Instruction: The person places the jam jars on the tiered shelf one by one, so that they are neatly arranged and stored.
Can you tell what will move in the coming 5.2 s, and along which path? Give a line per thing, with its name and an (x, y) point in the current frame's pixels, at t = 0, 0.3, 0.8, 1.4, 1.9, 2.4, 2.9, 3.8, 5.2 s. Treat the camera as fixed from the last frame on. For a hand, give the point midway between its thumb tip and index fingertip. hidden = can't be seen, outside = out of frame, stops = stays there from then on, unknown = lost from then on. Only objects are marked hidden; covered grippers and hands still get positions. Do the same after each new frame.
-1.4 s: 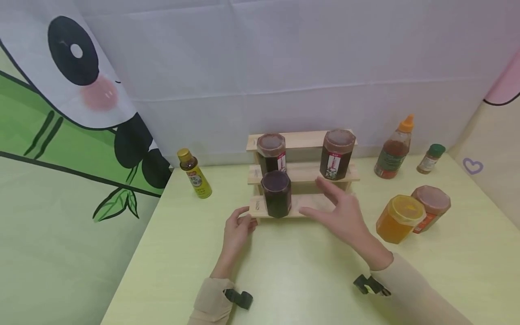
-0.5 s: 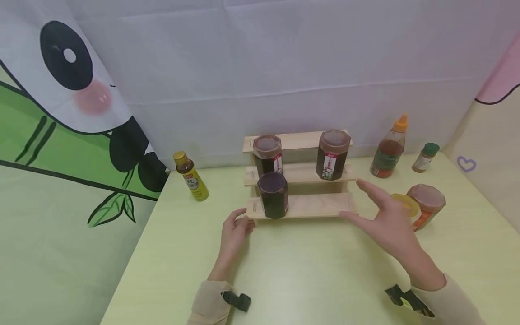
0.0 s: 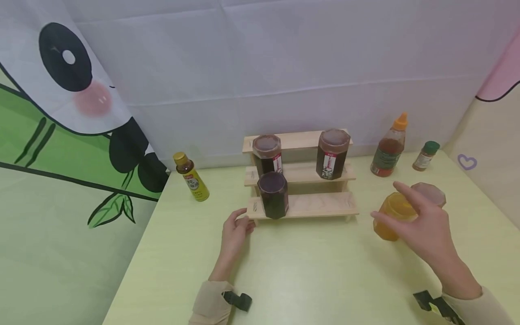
red jam jar with orange label: (428, 197) (428, 197) (428, 197) (428, 197) (428, 197) (425, 204) (426, 204) (434, 203) (414, 172)
right hand: (376, 198) (386, 205) (402, 202) (435, 200) (423, 204) (416, 205) (412, 205) (425, 203) (406, 173)

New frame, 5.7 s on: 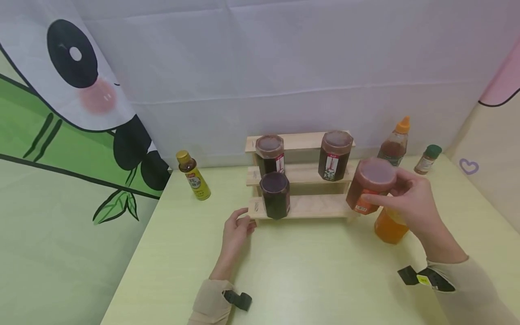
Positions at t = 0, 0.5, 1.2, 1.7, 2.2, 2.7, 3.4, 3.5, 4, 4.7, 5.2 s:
red jam jar with orange label: (371, 186) (338, 192) (312, 193) stops
right hand: (362, 183) (329, 188) (304, 189) (302, 188) (300, 188) (303, 187) (314, 190) (316, 190) (329, 194) (364, 195) (387, 198)

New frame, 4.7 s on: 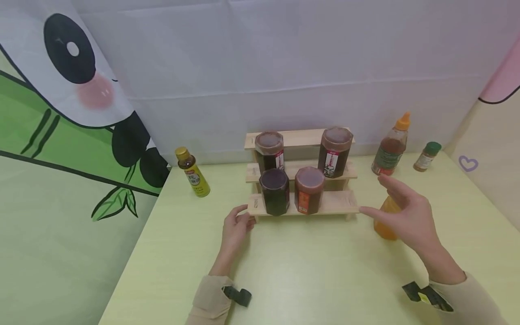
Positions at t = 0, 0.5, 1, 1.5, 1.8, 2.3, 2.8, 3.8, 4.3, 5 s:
yellow jam jar: (391, 218) (391, 218) (391, 218) (397, 217) (397, 216) (397, 216) (396, 215) (374, 196) (353, 192) (344, 190)
right hand: (363, 192) (387, 195) (396, 200) (392, 209) (388, 215) (388, 216) (388, 214) (366, 195) (345, 188) (336, 187)

